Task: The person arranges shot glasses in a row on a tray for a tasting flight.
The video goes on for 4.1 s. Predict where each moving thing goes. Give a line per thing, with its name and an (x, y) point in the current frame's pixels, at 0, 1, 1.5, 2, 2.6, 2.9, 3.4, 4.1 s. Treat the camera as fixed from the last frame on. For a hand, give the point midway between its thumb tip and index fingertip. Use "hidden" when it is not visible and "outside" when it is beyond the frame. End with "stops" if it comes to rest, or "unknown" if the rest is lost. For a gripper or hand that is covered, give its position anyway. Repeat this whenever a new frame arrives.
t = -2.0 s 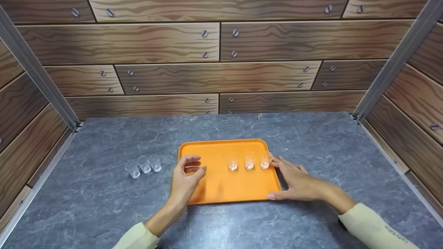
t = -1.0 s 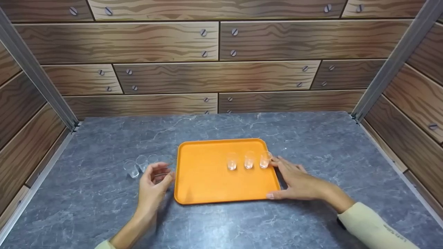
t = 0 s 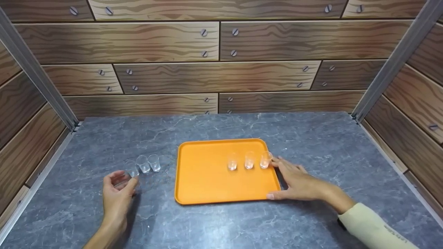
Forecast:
clear shot glass: (132, 169) (132, 169) (132, 170) (132, 173) (133, 174) (137, 173) (144, 172) (162, 173)
left hand: (139, 176) (140, 168) (141, 169) (142, 170) (142, 170) (145, 170) (154, 169) (172, 170)

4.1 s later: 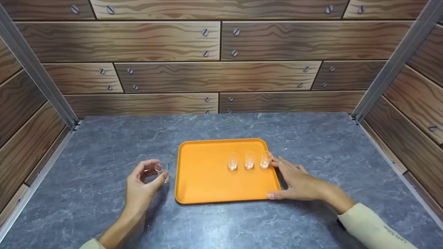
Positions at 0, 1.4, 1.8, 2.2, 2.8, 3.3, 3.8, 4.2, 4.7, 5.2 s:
clear shot glass: (163, 172) (193, 165) (200, 164) (207, 163) (216, 162) stops
left hand: (172, 170) (202, 163) (208, 161) (214, 161) (224, 161) (225, 161) (225, 160) (221, 159) (214, 160) (206, 162)

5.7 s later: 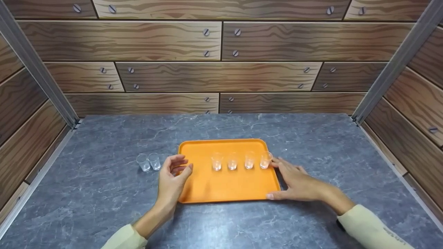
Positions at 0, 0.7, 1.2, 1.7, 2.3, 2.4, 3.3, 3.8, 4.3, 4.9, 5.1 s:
left hand: (196, 163) (172, 170) (150, 174) (141, 167) (145, 161) (145, 161) (151, 160) (150, 160) (146, 158) (146, 156) (149, 156)

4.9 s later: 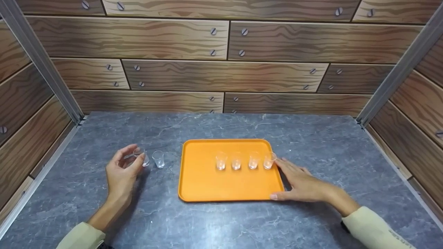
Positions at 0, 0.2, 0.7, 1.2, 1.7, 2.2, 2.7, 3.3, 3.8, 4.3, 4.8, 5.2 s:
clear shot glass: (142, 157) (145, 156) (158, 156) (171, 156) (182, 157) (193, 160) (200, 162) (204, 162) stops
left hand: (150, 153) (154, 153) (166, 154) (179, 153) (191, 155) (202, 158) (209, 160) (213, 160) (215, 160) (210, 160) (199, 159) (189, 162)

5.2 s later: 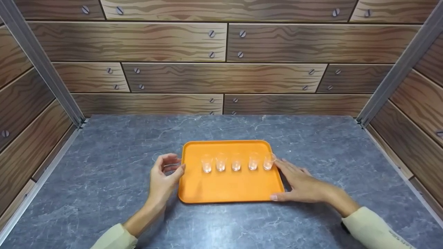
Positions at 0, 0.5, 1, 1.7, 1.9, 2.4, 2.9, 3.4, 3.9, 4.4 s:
clear shot glass: (158, 161) (158, 161) (158, 161) (158, 161) (158, 161) (159, 162) (160, 163) (167, 161) (174, 162) hidden
left hand: (189, 163) (171, 168) (163, 164) (167, 160) (168, 159) (170, 160) (171, 161) (177, 160) (184, 159) unknown

